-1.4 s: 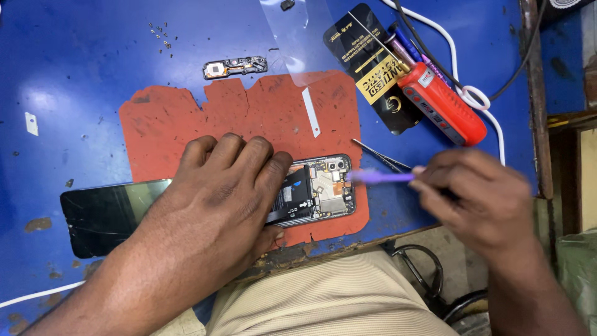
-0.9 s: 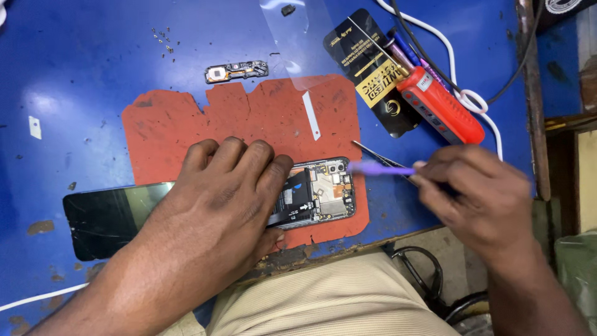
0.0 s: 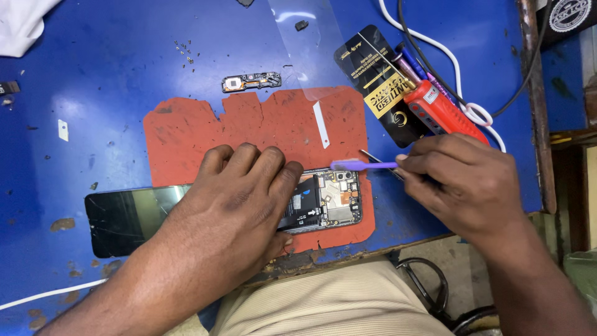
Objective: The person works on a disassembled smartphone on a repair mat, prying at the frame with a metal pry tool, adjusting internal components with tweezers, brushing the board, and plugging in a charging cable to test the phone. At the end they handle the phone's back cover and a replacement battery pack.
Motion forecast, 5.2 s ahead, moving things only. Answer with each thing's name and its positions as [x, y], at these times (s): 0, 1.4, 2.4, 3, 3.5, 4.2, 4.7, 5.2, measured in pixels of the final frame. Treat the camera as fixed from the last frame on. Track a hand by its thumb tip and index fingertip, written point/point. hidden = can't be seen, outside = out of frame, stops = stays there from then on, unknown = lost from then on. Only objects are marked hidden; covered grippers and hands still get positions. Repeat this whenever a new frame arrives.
purple toothbrush: [392, 165] [310, 184] [279, 174] [398, 167] [309, 186] [409, 175] [414, 224] [422, 229]
opened smartphone body with exposed battery: [302, 200] [294, 221] [264, 206] [274, 205] [290, 216] [291, 210] [293, 212] [295, 218]
left hand: [287, 248]/[292, 169] [197, 183]/[171, 171] [225, 287]/[231, 258] [231, 271]/[243, 246] [252, 288]/[261, 259] [255, 270]/[263, 250] [256, 271]/[268, 253] [267, 275]/[274, 257]
right hand: [399, 171]/[405, 162] [330, 199]/[332, 187] [298, 189]/[293, 176] [421, 180]/[423, 166] [328, 200]/[329, 189] [424, 187]/[429, 176] [426, 235]/[431, 223] [429, 234]/[440, 226]

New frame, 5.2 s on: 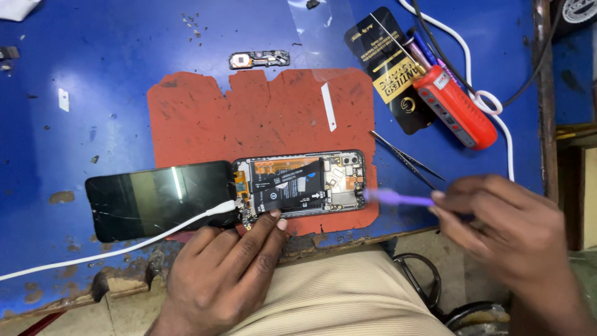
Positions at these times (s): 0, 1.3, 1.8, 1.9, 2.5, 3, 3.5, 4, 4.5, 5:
purple toothbrush: [427, 202] [358, 221] [305, 236] [300, 238] [305, 239] [329, 231] [284, 240] [375, 176] [377, 173] [392, 174]
cracked black phone screen: [161, 201] [161, 201] [161, 201] [161, 201] [182, 204] [186, 166] [199, 149] [180, 137] stops
opened smartphone body with exposed battery: [299, 185] [307, 186] [312, 185] stops
left hand: [269, 241]/[277, 222] [256, 260]/[271, 220] [206, 294]/[206, 288] [172, 295]/[172, 291] [185, 252]/[150, 181] [173, 228]/[151, 149] [177, 203]/[165, 131] [178, 198]/[163, 137] [222, 233]/[239, 202] [236, 228]/[250, 209]
right hand: [433, 207]/[445, 198] [373, 234]/[375, 222] [325, 253]/[326, 237] [319, 246]/[323, 238] [324, 246]/[323, 236] [347, 229]/[349, 220] [309, 245]/[302, 234] [384, 187]/[395, 176] [384, 177]/[394, 168] [398, 177]/[408, 166]

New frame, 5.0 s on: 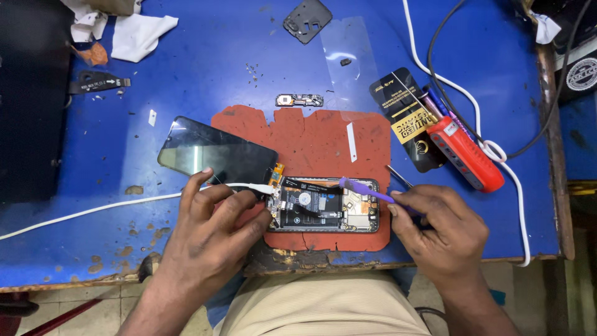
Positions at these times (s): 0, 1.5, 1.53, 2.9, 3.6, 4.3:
purple toothbrush: [387, 199] [386, 193] [387, 193] [441, 189] [450, 190] [450, 190]
cracked black phone screen: [217, 155] [206, 198] [207, 198] [211, 209] stops
left hand: [251, 228]/[265, 214] [239, 231]/[234, 172] [239, 232]/[233, 173] [149, 243]/[165, 223] [173, 210]/[172, 199] [175, 215]/[177, 205]
right hand: [394, 203]/[402, 194] [388, 198]/[396, 188] [389, 197]/[397, 188] [453, 214]/[454, 203] [350, 220]/[348, 193] [360, 220]/[353, 197]

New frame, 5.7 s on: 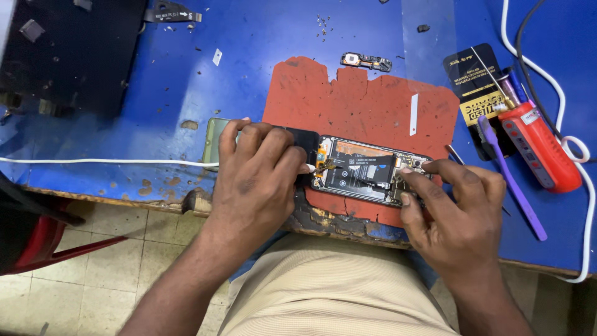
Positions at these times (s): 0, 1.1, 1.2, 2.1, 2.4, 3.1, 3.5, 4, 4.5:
left hand: [297, 166]/[300, 158] [296, 166]/[303, 141] [296, 164]/[302, 139] [285, 155]/[293, 130] [280, 152]/[291, 131] [241, 142]/[246, 123] [237, 142]/[241, 125] stops
right hand: [407, 196]/[407, 171] [426, 176]/[429, 167] [425, 175]/[431, 167] [420, 171]/[427, 162] [405, 183]/[407, 174] [388, 196]/[386, 184] [384, 195]/[381, 183] [383, 190]/[379, 179] [376, 193]/[384, 183]

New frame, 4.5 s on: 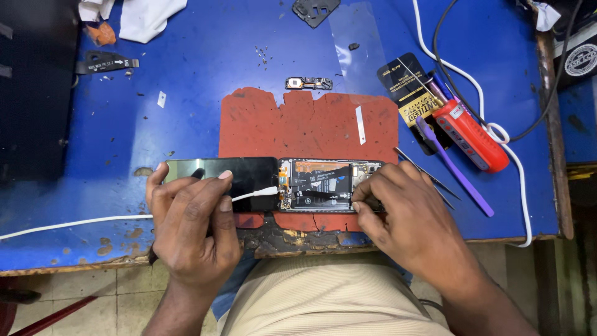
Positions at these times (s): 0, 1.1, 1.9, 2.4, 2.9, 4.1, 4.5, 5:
right hand: [361, 209]/[366, 199] [359, 215]/[361, 203] [366, 208]/[361, 197] [359, 214]/[364, 206] [358, 210]/[363, 200] [356, 210]/[365, 196] [381, 207]/[390, 194] [382, 218]/[370, 199]

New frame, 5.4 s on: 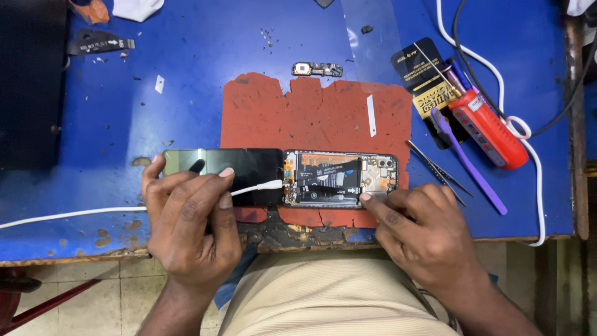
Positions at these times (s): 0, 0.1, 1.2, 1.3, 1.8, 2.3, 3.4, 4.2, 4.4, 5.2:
opened smartphone body with exposed battery: [340, 180] [340, 180] [340, 180] [340, 180] [340, 180] [340, 180] [366, 169] stops
left hand: [223, 187]/[227, 173] [223, 184]/[229, 170] [216, 196]/[223, 184] [213, 194]/[220, 187] [213, 197]/[218, 192] [224, 201]/[232, 196] [416, 191]/[401, 156] [415, 194]/[401, 155] [413, 189]/[400, 151] [414, 189]/[399, 151]
right hand: [381, 225]/[367, 198] [378, 224]/[365, 194] [387, 222]/[377, 204] [385, 222]/[375, 202] [388, 220]/[376, 203] [459, 185]/[456, 184] [463, 171]/[465, 164] stops

